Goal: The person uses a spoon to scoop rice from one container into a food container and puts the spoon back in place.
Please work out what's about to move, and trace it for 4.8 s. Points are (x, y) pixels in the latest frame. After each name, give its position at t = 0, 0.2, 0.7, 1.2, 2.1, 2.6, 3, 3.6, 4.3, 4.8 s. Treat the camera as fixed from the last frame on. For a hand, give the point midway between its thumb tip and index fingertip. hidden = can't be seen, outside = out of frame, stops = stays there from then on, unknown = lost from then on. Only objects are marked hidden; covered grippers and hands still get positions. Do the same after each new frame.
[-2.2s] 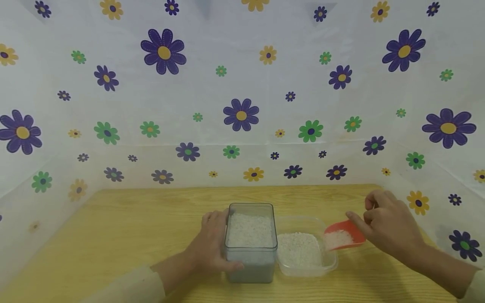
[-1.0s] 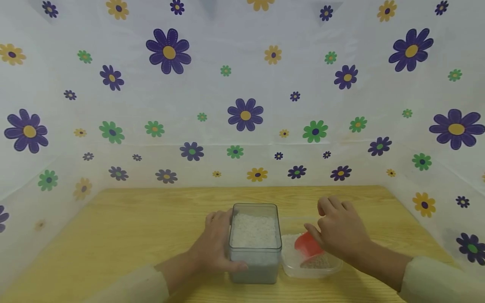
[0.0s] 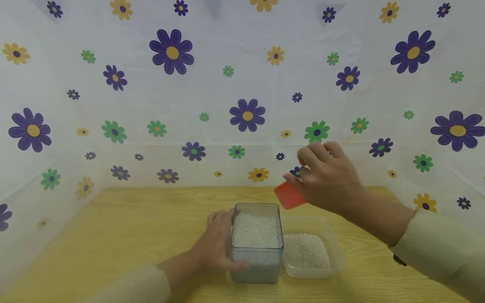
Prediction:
red plastic scoop: (290, 194) (277, 202) (263, 226) (264, 234) (262, 228) (260, 226) (260, 223) (264, 214) (280, 207) (313, 213)
right hand: (288, 173) (272, 179) (239, 208) (242, 219) (252, 211) (257, 208) (260, 207) (268, 201) (286, 197) (316, 204)

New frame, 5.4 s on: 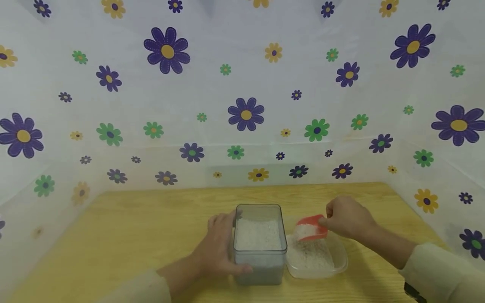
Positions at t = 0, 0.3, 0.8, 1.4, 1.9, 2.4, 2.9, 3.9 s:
red plastic scoop: (311, 228) (310, 228) (316, 227) (322, 220) (302, 195) (264, 216) (258, 230) (260, 226)
right hand: (315, 219) (313, 219) (316, 213) (319, 201) (303, 179) (261, 193) (257, 216) (269, 211)

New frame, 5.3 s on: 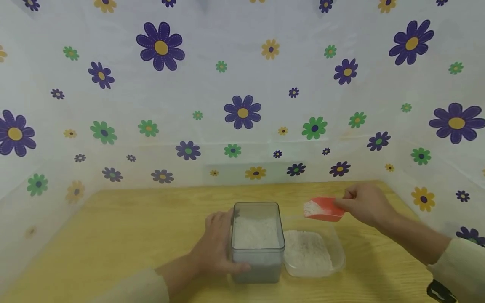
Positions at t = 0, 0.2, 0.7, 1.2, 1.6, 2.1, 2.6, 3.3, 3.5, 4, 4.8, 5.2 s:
red plastic scoop: (324, 210) (328, 218) (329, 225) (330, 222) (323, 223) (300, 208) (269, 212) (255, 224) (254, 225) (259, 229) (261, 226) (272, 209)
right hand: (328, 204) (330, 210) (332, 216) (328, 207) (319, 203) (304, 193) (270, 194) (251, 205) (252, 208) (258, 213) (269, 210) (279, 200)

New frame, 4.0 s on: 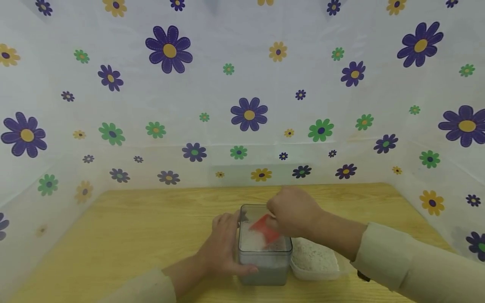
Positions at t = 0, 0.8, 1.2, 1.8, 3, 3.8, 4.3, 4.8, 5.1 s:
red plastic scoop: (266, 231) (267, 228) (279, 211) (337, 221) (344, 237) (304, 216) (281, 224) (268, 227) (266, 225)
right hand: (264, 215) (276, 212) (286, 202) (339, 209) (337, 217) (309, 204) (285, 219) (269, 220) (263, 220)

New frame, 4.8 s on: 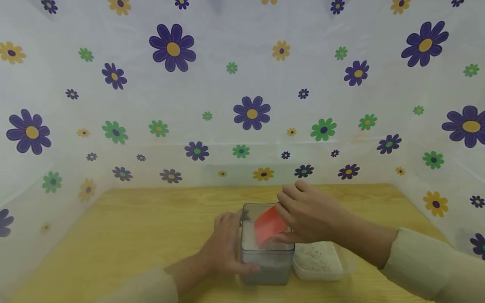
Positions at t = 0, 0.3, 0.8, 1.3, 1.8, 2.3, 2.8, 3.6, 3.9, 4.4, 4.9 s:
red plastic scoop: (271, 226) (268, 224) (260, 223) (264, 221) (268, 219) (286, 206) (319, 211) (326, 243) (327, 244) (330, 243) (314, 201)
right hand: (271, 219) (265, 219) (256, 226) (264, 224) (271, 225) (288, 212) (319, 218) (323, 240) (322, 238) (322, 233) (314, 201)

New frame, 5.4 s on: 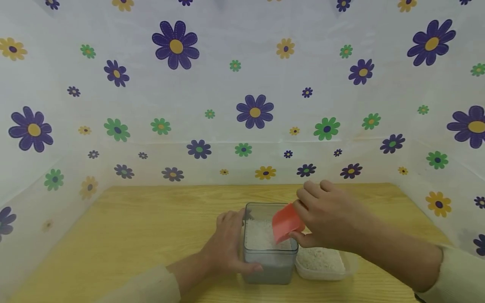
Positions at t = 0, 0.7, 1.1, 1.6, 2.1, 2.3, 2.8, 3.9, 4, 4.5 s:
red plastic scoop: (288, 223) (272, 237) (267, 241) (268, 238) (268, 243) (268, 242) (273, 239) (274, 237) stops
right hand: (288, 218) (274, 232) (264, 245) (266, 242) (273, 243) (271, 241) (274, 242) (278, 233) (280, 232) (287, 230)

